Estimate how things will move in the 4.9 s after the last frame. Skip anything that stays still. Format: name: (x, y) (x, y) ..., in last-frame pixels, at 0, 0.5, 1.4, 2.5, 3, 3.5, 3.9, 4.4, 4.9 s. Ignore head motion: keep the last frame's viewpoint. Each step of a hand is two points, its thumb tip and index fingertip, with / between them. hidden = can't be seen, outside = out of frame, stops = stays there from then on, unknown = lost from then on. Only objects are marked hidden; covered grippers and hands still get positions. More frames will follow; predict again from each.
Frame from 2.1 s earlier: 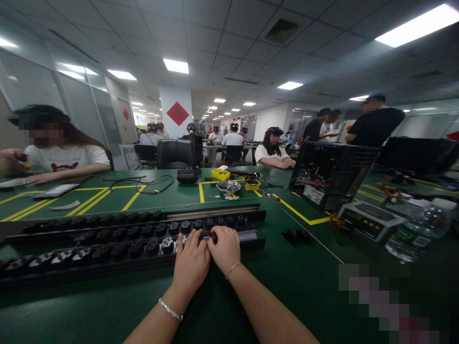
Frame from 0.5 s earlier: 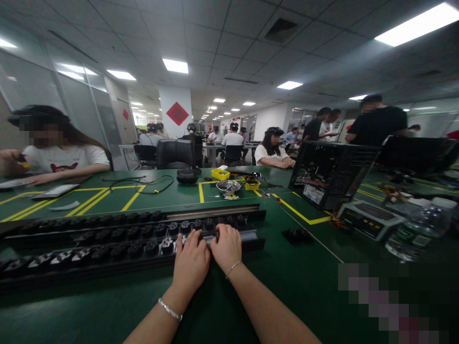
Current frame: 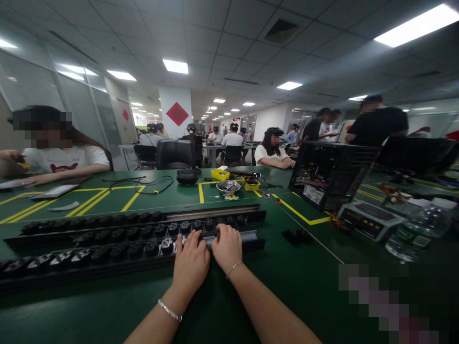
round black socket module: (218, 234) (221, 234) (227, 233) (235, 233) (237, 232) (240, 233) (242, 231) (243, 231) (248, 229)
left hand: (206, 248)/(208, 248) (206, 247)/(207, 248) (206, 248)/(207, 246) (205, 247)/(207, 236) (204, 247)/(201, 231) stops
right hand: (218, 239)/(216, 230) (220, 238)/(222, 228) (225, 237)/(227, 227) (233, 237)/(235, 227) (236, 236)/(237, 227) (237, 236)/(241, 226) (239, 236)/(243, 224) (241, 235)/(246, 224) (245, 234)/(251, 223)

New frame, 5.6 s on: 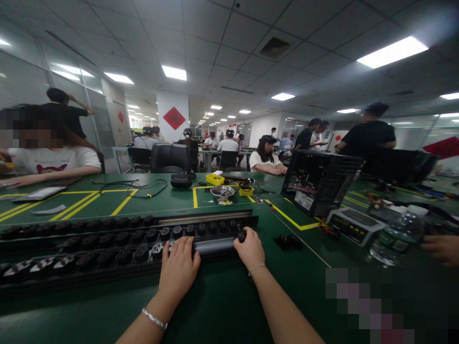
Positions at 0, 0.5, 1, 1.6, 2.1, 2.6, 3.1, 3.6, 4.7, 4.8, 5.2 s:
round black socket module: (242, 234) (243, 235) (244, 235) (246, 235) (248, 235) (248, 235) (250, 234) (251, 235) (268, 237) stops
right hand: (239, 240)/(244, 229) (239, 239)/(244, 229) (241, 239)/(247, 230) (243, 239)/(247, 230) (245, 239)/(246, 230) (246, 239)/(249, 229) (247, 238)/(249, 229) (249, 238)/(250, 229) (266, 239)/(266, 232) (268, 240)/(268, 231) (251, 233)/(247, 221)

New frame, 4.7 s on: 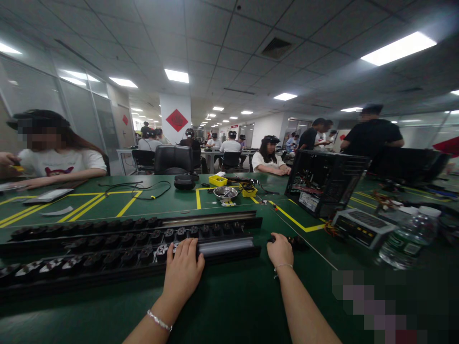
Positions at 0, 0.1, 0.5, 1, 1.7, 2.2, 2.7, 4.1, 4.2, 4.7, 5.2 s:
round black socket module: hidden hidden hidden hidden hidden hidden (207, 248) (218, 243) (218, 243) (221, 242) (225, 242)
right hand: (271, 241)/(271, 234) (273, 242)/(272, 233) (255, 235)/(252, 223) (227, 247)/(222, 245) (227, 247)/(221, 246) (227, 247)/(221, 247) (226, 246)/(222, 236) (215, 247)/(215, 240) (215, 247)/(215, 239) (219, 245)/(219, 239) (223, 245)/(223, 239)

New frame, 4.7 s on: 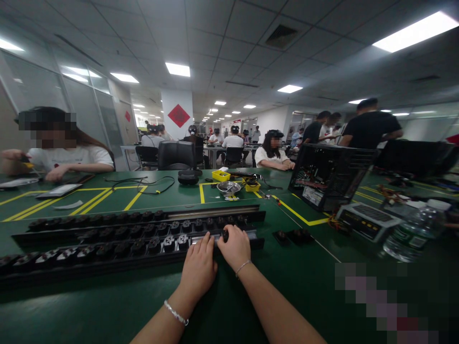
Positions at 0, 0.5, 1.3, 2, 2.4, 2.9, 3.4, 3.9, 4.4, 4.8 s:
round black socket module: (225, 234) (229, 234) (233, 233) (237, 232) (240, 232) (242, 231) (245, 230) (247, 230) (251, 229) (255, 228)
right hand: (223, 237)/(223, 232) (227, 237)/(227, 231) (231, 235)/(231, 232) (234, 235)/(237, 227) (236, 235)/(242, 226) (238, 235)/(243, 225) (241, 234)/(249, 224) (243, 234)/(250, 224) (247, 233)/(252, 222) (250, 233)/(254, 222)

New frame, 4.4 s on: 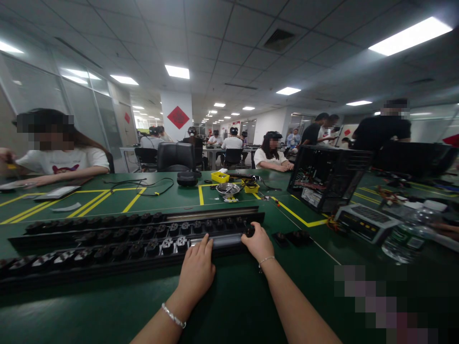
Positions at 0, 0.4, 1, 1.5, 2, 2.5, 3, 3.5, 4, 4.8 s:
round black socket module: (250, 230) (254, 230) (260, 230) (266, 230) (272, 231) (274, 232) (277, 236) stops
round black socket module: (181, 243) (181, 243) (181, 243) (181, 243) (181, 243) (181, 243) (182, 243) (182, 243) (184, 242) (193, 241)
left hand: (208, 262)/(213, 240) (207, 262)/(213, 241) (207, 262)/(213, 240) (208, 260)/(213, 240) (208, 260)/(213, 240) (209, 261)/(214, 241) (196, 239)/(195, 229) (179, 247)/(184, 236) (181, 245)/(186, 236) (191, 244)/(194, 235)
right hand: (246, 235)/(251, 224) (249, 235)/(253, 223) (255, 234)/(259, 222) (261, 234)/(263, 225) (269, 235)/(270, 225) (273, 235)/(273, 225) (247, 231)/(242, 223) (242, 236)/(237, 236) stops

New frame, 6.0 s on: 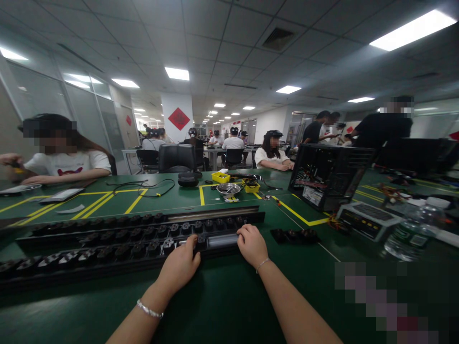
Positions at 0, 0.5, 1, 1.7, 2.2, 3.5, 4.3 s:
round black socket module: (202, 240) (206, 239) (213, 238) (215, 238) (217, 238) (221, 235) (224, 235)
left hand: (198, 253)/(198, 237) (200, 258)/(202, 239) (200, 266)/(207, 240) (203, 266)/(208, 242) stops
right hand: (242, 236)/(237, 236) (240, 235)/(235, 234) (209, 242)/(210, 231) (212, 240)/(213, 233) (213, 239)/(214, 235) (219, 238)/(220, 233) (223, 238)/(223, 230)

